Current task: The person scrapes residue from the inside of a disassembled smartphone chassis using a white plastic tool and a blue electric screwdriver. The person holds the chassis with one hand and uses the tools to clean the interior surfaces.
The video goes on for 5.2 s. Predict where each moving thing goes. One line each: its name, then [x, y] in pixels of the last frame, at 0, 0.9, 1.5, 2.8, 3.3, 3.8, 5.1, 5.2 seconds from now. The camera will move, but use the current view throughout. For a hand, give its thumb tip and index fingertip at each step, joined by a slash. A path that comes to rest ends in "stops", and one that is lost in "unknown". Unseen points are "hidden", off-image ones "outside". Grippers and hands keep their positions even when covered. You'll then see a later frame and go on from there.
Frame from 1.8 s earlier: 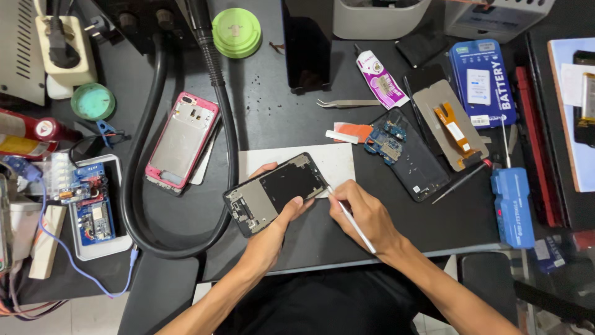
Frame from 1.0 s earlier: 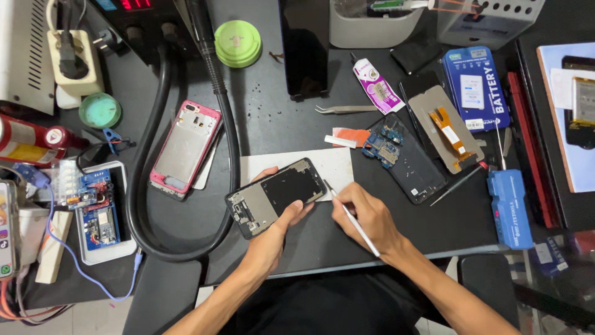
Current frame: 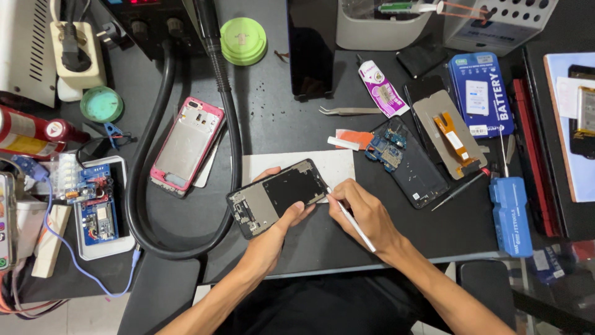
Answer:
white-silver pen-shaped scraper: [351, 220] [348, 220] [346, 214] [348, 218] [344, 208] [353, 204] [357, 208] [357, 209]
right hand: [330, 203]/[337, 197] [328, 201]/[336, 197] [325, 196]/[335, 193] [327, 198]/[337, 196] [322, 188]/[331, 187] [330, 193]/[337, 188] [336, 196]/[343, 188] [336, 195]/[343, 188]

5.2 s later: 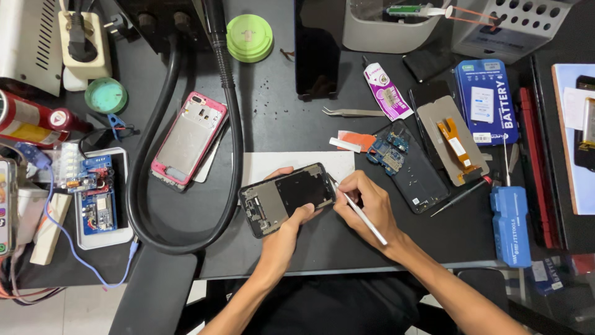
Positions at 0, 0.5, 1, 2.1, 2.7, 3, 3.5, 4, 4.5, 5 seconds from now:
black smartphone chassis: [287, 200] [284, 199] [284, 201] [280, 189] [294, 208] [295, 243] [295, 251] [290, 245] [275, 229] [272, 223]
white-silver pen-shaped scraper: [358, 211] [356, 209] [349, 205] hidden [437, 239] [411, 262] [409, 261] [414, 262] [424, 268] [425, 273]
left hand: [309, 208]/[290, 170] [306, 209]/[289, 172] [305, 208]/[288, 171] [284, 210]/[285, 147] [320, 210]/[291, 168] [333, 235]/[295, 202] [334, 240]/[300, 217] [322, 242]/[293, 204] [295, 238]/[294, 197] [289, 232]/[293, 195]
right hand: [337, 197]/[345, 190] [336, 194]/[343, 188] [331, 190]/[334, 181] outside [404, 223]/[416, 208] [380, 230]/[397, 228] [377, 227]/[393, 227] [377, 229]/[391, 227] [376, 247]/[392, 244] [378, 251]/[392, 251]

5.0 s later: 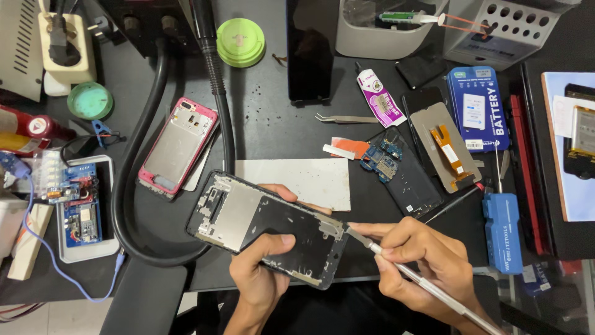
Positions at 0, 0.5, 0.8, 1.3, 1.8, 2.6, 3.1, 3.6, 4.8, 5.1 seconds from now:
black smartphone chassis: [268, 230] [267, 250] [266, 242] [271, 230] [266, 241] [266, 231] [271, 218] [274, 191] [286, 184] [287, 183]
white-silver pen-shaped scraper: [424, 283] [420, 282] [419, 282] [424, 275] [410, 283] [405, 297] [409, 257] [359, 240] [362, 253] [362, 251]
left hand: [286, 239]/[289, 201] [297, 258]/[288, 211] [291, 251]/[286, 210] [291, 240]/[294, 202] [297, 256]/[291, 218] [281, 245]/[298, 207] [277, 230]/[310, 189] [239, 161]/[301, 153] [287, 172]/[296, 150] [288, 172]/[298, 150]
right hand: [376, 260]/[391, 260] [373, 256]/[390, 256] [372, 257]/[390, 255] [380, 253]/[394, 248] [368, 258]/[385, 258] [359, 280]/[375, 275] [378, 233]/[388, 224] [344, 226]/[351, 225] [342, 234]/[352, 231] [343, 234]/[352, 229]

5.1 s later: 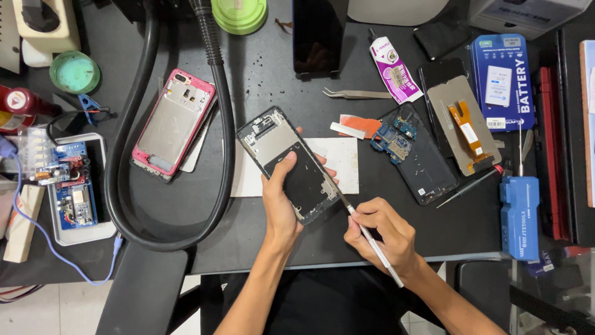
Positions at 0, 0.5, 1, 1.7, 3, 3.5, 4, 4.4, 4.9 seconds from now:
white-silver pen-shaped scraper: [369, 238] [368, 237] [363, 242] [367, 248] [384, 251] [377, 250] [373, 253] [369, 244] [369, 235]
left hand: [290, 155]/[301, 129] [296, 159]/[306, 135] [296, 161]/[310, 135] [296, 160]/[309, 134] [293, 157]/[307, 133] [294, 159]/[308, 134] [292, 160]/[308, 137] [294, 163]/[309, 139] [292, 159]/[304, 136]
right hand: [348, 219]/[358, 215] [349, 217]/[356, 215] [346, 222]/[350, 214] [345, 222]/[350, 217] [359, 228]/[368, 225] [352, 226]/[363, 222] [348, 226]/[359, 223] [348, 222]/[356, 216] [346, 215]/[354, 208]

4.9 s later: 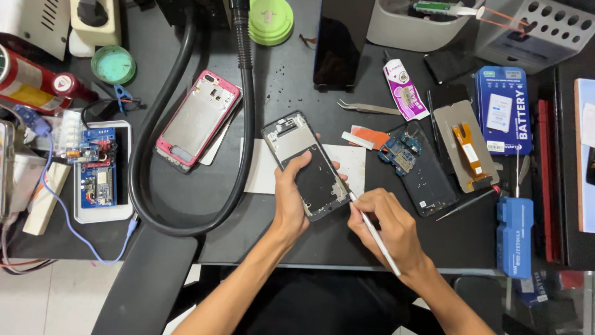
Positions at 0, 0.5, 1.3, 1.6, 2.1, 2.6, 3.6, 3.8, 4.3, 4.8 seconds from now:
black smartphone chassis: [306, 166] [307, 166] [307, 166] [303, 169] [299, 172] [296, 179] [302, 183] [306, 187] [305, 195] [301, 189]
white-silver pen-shaped scraper: [373, 231] [375, 235] [370, 226] [370, 234] [368, 227] [368, 245] [383, 263] [392, 272] [384, 284] [412, 250]
left hand: [305, 155]/[318, 136] [307, 153]/[320, 135] [308, 154]/[323, 134] [303, 158]/[317, 137] [299, 161]/[313, 140] [296, 167]/[310, 144] [297, 172]/[318, 146] [298, 174]/[326, 153] [298, 185]/[326, 159] [298, 177]/[326, 157]
right hand: [352, 211]/[361, 204] [354, 214]/[362, 207] [350, 205]/[358, 199] [351, 212]/[359, 206] [347, 206]/[354, 199] [346, 225]/[355, 221] [357, 233]/[368, 229] [378, 262]/[390, 251] [360, 253]/[371, 250] [384, 230]/[393, 222]

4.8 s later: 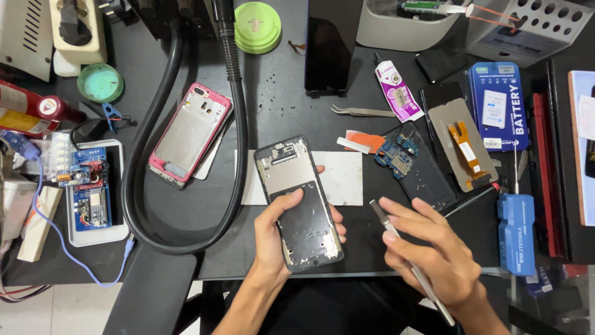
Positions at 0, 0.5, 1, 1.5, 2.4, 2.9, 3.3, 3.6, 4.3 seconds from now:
black smartphone chassis: [298, 204] [288, 201] [293, 192] [297, 193] [296, 195] [294, 196] [295, 195] stops
white-silver pen-shaped scraper: [412, 263] [376, 275] [366, 253] [362, 251] [358, 253] [356, 246] [359, 247] [370, 240] [369, 248]
left hand: [294, 193]/[321, 169] [287, 191]/[302, 162] [294, 184]/[303, 160] [300, 180]/[310, 162] [301, 183]/[310, 163] [300, 184]/[310, 165] [299, 182]/[308, 162] [298, 183]/[309, 163] [304, 182]/[311, 163]
right hand: [384, 242]/[392, 235] [351, 249]/[360, 249] [345, 233]/[350, 229] [339, 229]/[344, 226] [338, 232]/[343, 229] [337, 229]/[339, 223] [340, 230]/[343, 225] [351, 228]/[355, 219] [348, 229]/[354, 223]

